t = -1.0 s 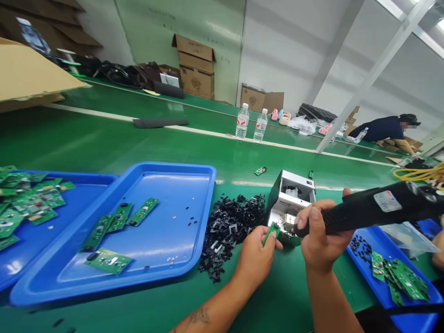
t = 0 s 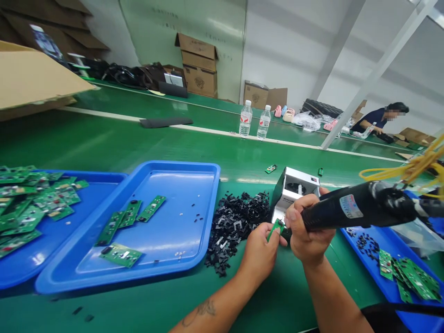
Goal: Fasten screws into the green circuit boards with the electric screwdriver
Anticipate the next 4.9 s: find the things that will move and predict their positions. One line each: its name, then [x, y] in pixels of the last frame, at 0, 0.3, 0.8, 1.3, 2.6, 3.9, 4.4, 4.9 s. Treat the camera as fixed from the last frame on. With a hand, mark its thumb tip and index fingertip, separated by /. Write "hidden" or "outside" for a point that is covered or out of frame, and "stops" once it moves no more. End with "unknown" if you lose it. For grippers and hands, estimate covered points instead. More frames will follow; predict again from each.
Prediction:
black electric screwdriver: [345, 207] [378, 209] [361, 195] [350, 189] [348, 175] stops
green circuit board: [275, 229] [277, 229] [274, 231] [272, 230] [221, 179] stops
green circuit board: [121, 255] [121, 255] [121, 255] [121, 255] hidden [270, 238] [276, 248] [276, 250]
small black plastic clip: hidden hidden hidden hidden hidden [272, 259] [278, 234] [285, 246]
left hand: [281, 227]/[281, 238] [282, 226]/[281, 239] [282, 227]/[281, 237] [281, 229]/[281, 238] [201, 194]/[196, 184] [277, 237]/[272, 241] [275, 254]/[281, 227] [276, 255]/[284, 233]
right hand: [289, 211]/[307, 196] [315, 207]/[352, 189] [311, 202]/[339, 183] [300, 195]/[328, 180] unknown

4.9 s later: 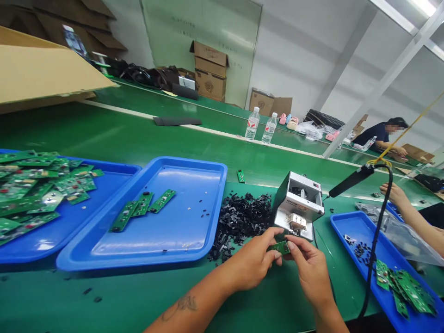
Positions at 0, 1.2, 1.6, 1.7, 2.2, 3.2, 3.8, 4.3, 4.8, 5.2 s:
black electric screwdriver: [350, 181] [341, 174] [381, 188] [403, 197] [375, 191] [363, 209] [349, 204] [357, 202] [358, 210] [340, 178]
green circuit board: [280, 247] [277, 228] [276, 228] [278, 228] [278, 229] [277, 230] [275, 227] stops
small black plastic clip: [287, 246] [277, 223] stops
left hand: [278, 253]/[286, 234] [281, 231]/[278, 235] [282, 230]/[279, 234] [283, 230]/[279, 235] [284, 230]/[280, 236] [286, 228]/[281, 234] [287, 229]/[281, 234] [286, 229]/[281, 234] stops
right hand: [289, 243]/[284, 239] [322, 177]/[337, 176] [352, 190]/[362, 190] [362, 200]/[371, 196] [321, 200]/[355, 185] [314, 206]/[355, 193] [303, 209]/[341, 189] [309, 209]/[347, 188] [314, 211]/[349, 197] [311, 190]/[329, 174]

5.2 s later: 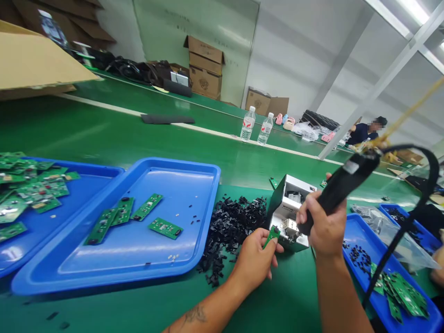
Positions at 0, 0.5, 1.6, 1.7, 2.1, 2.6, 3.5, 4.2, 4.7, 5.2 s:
black electric screwdriver: [340, 188] [364, 205] outside [437, 186] [389, 217] [373, 224] [372, 217] [372, 221] [354, 216] [371, 223]
green circuit board: [272, 236] [262, 229] [298, 178] [299, 178] [283, 191] [273, 235] stops
small black plastic clip: [275, 229] [266, 223] [301, 173] [302, 173] [286, 185] [276, 228] stops
left hand: [279, 238]/[276, 242] [272, 230]/[268, 233] [306, 181]/[302, 182] [307, 180]/[302, 180] [293, 195]/[287, 199] [283, 235]/[277, 240] stops
right hand: [308, 197]/[327, 180] [321, 204]/[352, 188] [377, 173]/[431, 163] [369, 184]/[422, 170] [333, 216]/[370, 198] [318, 218]/[349, 205] [322, 214]/[356, 201] [316, 213]/[356, 200] [300, 215]/[319, 203] [312, 215]/[336, 206]

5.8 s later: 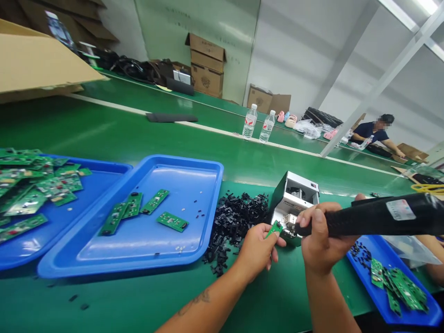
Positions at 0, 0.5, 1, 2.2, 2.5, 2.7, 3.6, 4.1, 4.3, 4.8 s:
black electric screwdriver: [371, 217] [347, 205] [329, 194] [355, 183] stops
green circuit board: [274, 229] [272, 232] [274, 233] [270, 169] stops
green circuit board: [172, 221] [172, 221] [172, 221] [181, 219] [183, 218] [196, 217] [267, 243] [267, 246] [270, 247] [275, 254]
small black plastic clip: hidden hidden hidden hidden hidden [240, 237] [278, 247] [277, 251] [277, 251] [281, 247]
left hand: [283, 232]/[278, 235] [282, 231]/[278, 235] [282, 230]/[278, 235] [190, 217]/[172, 207] [193, 221]/[183, 216] [213, 220]/[202, 217] [277, 249]/[264, 241] [274, 252]/[269, 246] [276, 252]/[270, 248] [275, 260]/[278, 246]
right hand: [316, 209]/[352, 197] [301, 203]/[338, 188] [285, 201]/[304, 190] [236, 240]/[237, 231] [232, 236]/[232, 237] [243, 241]/[239, 237] [279, 253]/[278, 244] [283, 254]/[278, 248] [281, 256]/[275, 250] [286, 254]/[281, 247]

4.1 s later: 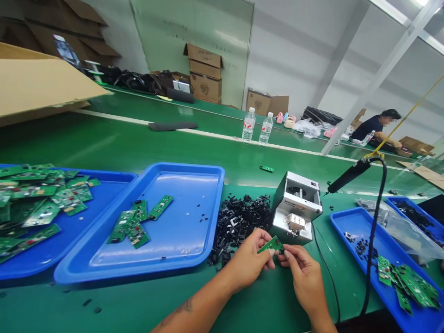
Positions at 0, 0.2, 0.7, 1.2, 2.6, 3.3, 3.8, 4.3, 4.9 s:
black electric screwdriver: [348, 176] [348, 176] [348, 176] [348, 176] [348, 176] [360, 177] [380, 201] [369, 205] [352, 206]
green circuit board: [270, 245] [272, 246] [278, 253] [278, 255] [276, 250] [276, 230] stops
small black plastic clip: [280, 250] [280, 250] [284, 246] [284, 252] [281, 250] [279, 226] stops
left hand: [277, 251]/[272, 245] [279, 251]/[273, 247] [279, 258]/[281, 245] [279, 261]/[284, 250] [277, 255]/[278, 259] [285, 232]/[279, 238] stops
right hand: [286, 252]/[281, 247] [285, 255]/[279, 249] [289, 252]/[285, 246] [288, 253]/[281, 249] [296, 251]/[292, 243] [337, 181]/[350, 182] [320, 207]/[353, 191] [317, 208]/[345, 197] [304, 209]/[341, 192]

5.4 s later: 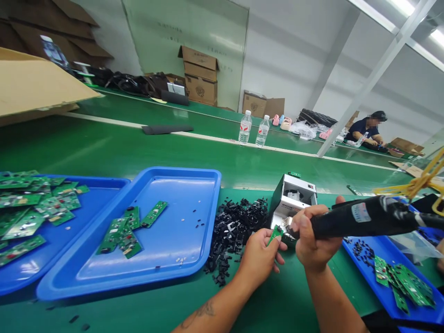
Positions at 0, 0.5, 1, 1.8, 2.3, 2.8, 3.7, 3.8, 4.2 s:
black electric screwdriver: [352, 217] [349, 206] [338, 207] [359, 217] [352, 190] stops
green circuit board: [275, 236] [275, 235] [274, 236] [269, 257] [233, 183] stops
green circuit board: [155, 214] [155, 214] [155, 214] [155, 214] [155, 214] [171, 199] [251, 217] [253, 220] [275, 246]
left hand: [285, 234]/[281, 239] [283, 235]/[280, 239] [283, 235]/[280, 240] [274, 261]/[270, 261] [225, 181]/[220, 176] [187, 192]/[182, 193] [253, 214]/[250, 212] [255, 216]/[253, 210] [277, 248]/[278, 248]
right hand: [305, 216]/[341, 199] [310, 210]/[338, 195] [301, 207]/[340, 190] [316, 220]/[333, 209] [312, 238]/[347, 223] [306, 227]/[342, 213] [248, 247]/[245, 236] [252, 247]/[250, 237] [289, 246]/[285, 235]

